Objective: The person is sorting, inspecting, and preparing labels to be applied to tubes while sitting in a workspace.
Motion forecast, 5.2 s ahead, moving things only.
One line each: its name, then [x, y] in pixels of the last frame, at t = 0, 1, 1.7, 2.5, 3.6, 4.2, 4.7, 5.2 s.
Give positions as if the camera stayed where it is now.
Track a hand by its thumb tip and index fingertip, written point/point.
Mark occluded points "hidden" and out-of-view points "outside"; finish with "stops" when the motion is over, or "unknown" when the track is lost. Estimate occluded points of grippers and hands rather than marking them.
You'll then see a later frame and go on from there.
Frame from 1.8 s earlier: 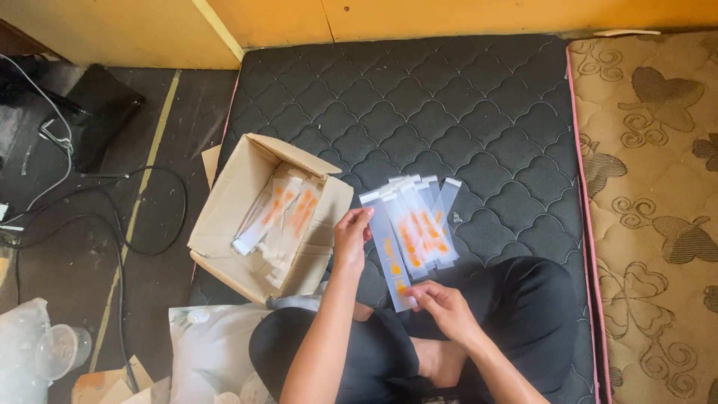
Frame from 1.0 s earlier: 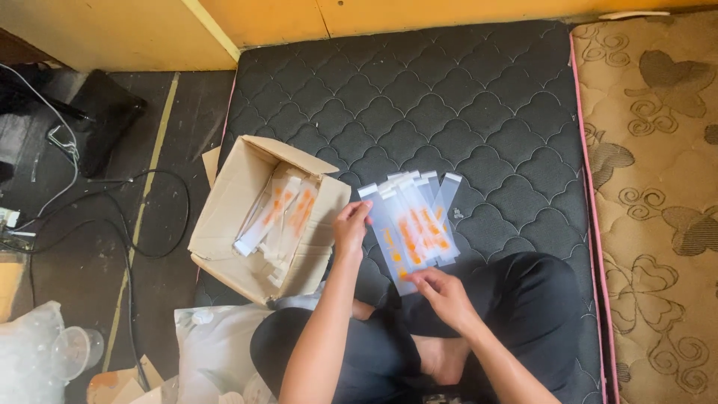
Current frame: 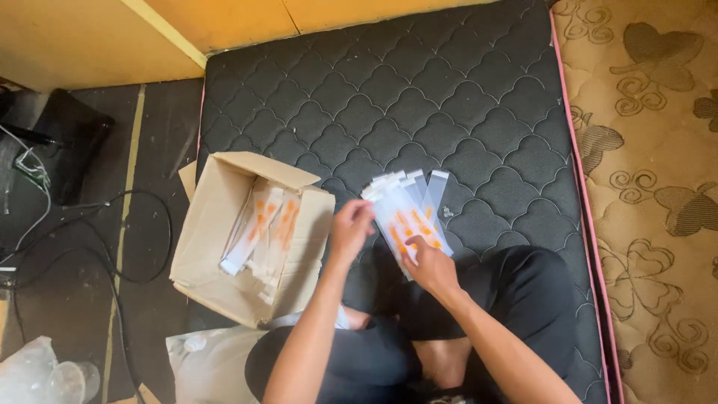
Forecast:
translucent label strip with orange print: hidden hidden [249, 238] [288, 261] [382, 257] [419, 271] [386, 262] [376, 264]
left hand: [367, 209]/[370, 204] [282, 249]/[283, 248] [251, 259]/[251, 254] [254, 269]/[252, 269] [330, 280]/[327, 271] [368, 288]/[366, 289] [327, 279]/[330, 274] [314, 278]/[316, 271]
right hand: [402, 256]/[410, 246] [290, 247]/[290, 245] [258, 268]/[266, 259] [303, 258]/[308, 249] [448, 250]/[444, 236] [400, 272]/[402, 253] [449, 244]/[450, 242] [441, 252]/[442, 247]

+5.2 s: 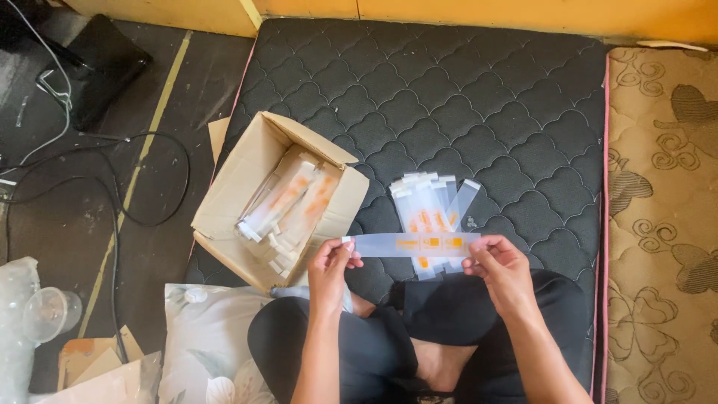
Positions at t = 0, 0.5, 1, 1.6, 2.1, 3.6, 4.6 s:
translucent label strip with orange print: [411, 245] [404, 248] [446, 265] [434, 274] [413, 287] [407, 268] [447, 278]
left hand: [349, 244]/[352, 239] [342, 246]/[345, 243] [389, 288]/[391, 290] [422, 266]/[420, 269] [402, 229]/[402, 233] [390, 216]/[391, 222] [397, 278]/[390, 282]
right hand: [474, 247]/[476, 243] [461, 254]/[462, 248] [484, 241]/[481, 243] [435, 260]/[434, 257] [411, 286]/[415, 269] [412, 316]/[411, 304] [411, 272]/[409, 272]

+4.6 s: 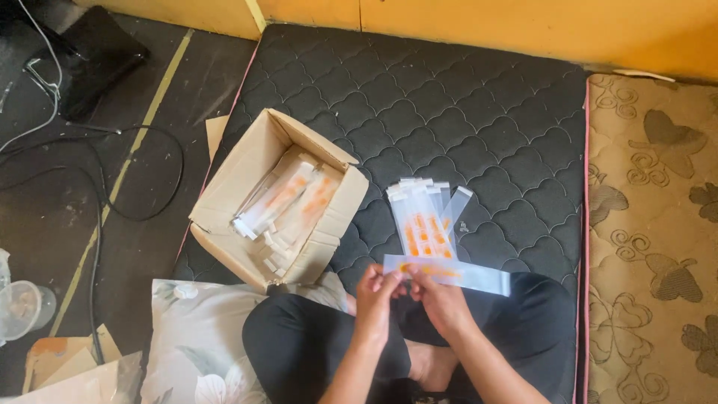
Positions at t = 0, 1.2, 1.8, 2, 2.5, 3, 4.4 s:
translucent label strip with orange print: [447, 273] [419, 240] [418, 242] [419, 241] [421, 239] [433, 291] [397, 240]
left hand: [398, 273]/[390, 277] [356, 243]/[361, 237] [353, 245]/[353, 239] [353, 244]/[353, 238] [357, 246]/[356, 244] [410, 261]/[410, 261] [385, 188]/[385, 191]
right hand: [412, 267]/[410, 267] [465, 238]/[463, 235] [466, 242]/[463, 241] [466, 241]/[463, 242] [467, 239]/[464, 236] [425, 261]/[426, 256] [406, 303]/[394, 296]

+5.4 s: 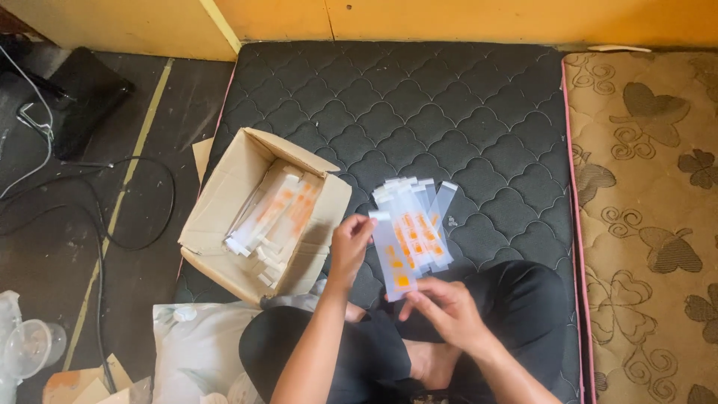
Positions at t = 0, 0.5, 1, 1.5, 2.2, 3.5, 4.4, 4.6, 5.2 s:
translucent label strip with orange print: [393, 256] [398, 273] [392, 264] [380, 254] [379, 255] [427, 257] [387, 251] stops
left hand: [374, 221]/[373, 232] [381, 247]/[385, 247] [377, 220]/[379, 218] [362, 190]/[364, 190] [361, 189]/[364, 190] [367, 264]/[364, 266] [323, 259]/[324, 263] stops
right hand: [409, 297]/[399, 295] [416, 280]/[399, 267] [405, 276]/[391, 259] [402, 307]/[385, 298] [401, 312]/[385, 306] [440, 274]/[434, 286] [433, 244]/[430, 240] stops

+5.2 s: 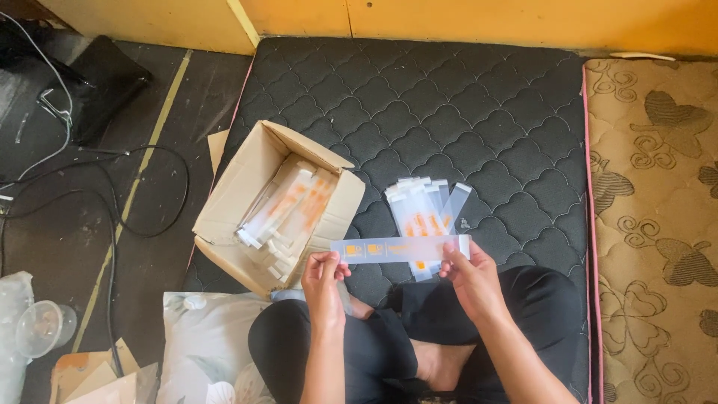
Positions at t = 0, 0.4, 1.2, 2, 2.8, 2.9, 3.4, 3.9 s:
translucent label strip with orange print: [399, 249] [397, 250] [396, 247] [406, 275] [386, 249] stops
left hand: [335, 253]/[337, 256] [333, 254]/[336, 256] [334, 251]/[334, 251] [393, 239]/[392, 236] [375, 199]/[377, 199] stops
right hand: [448, 245]/[445, 243] [445, 247]/[441, 247] [442, 245]/[441, 242] [397, 247]/[399, 236] [390, 299]/[392, 292] [386, 307]/[390, 300] stops

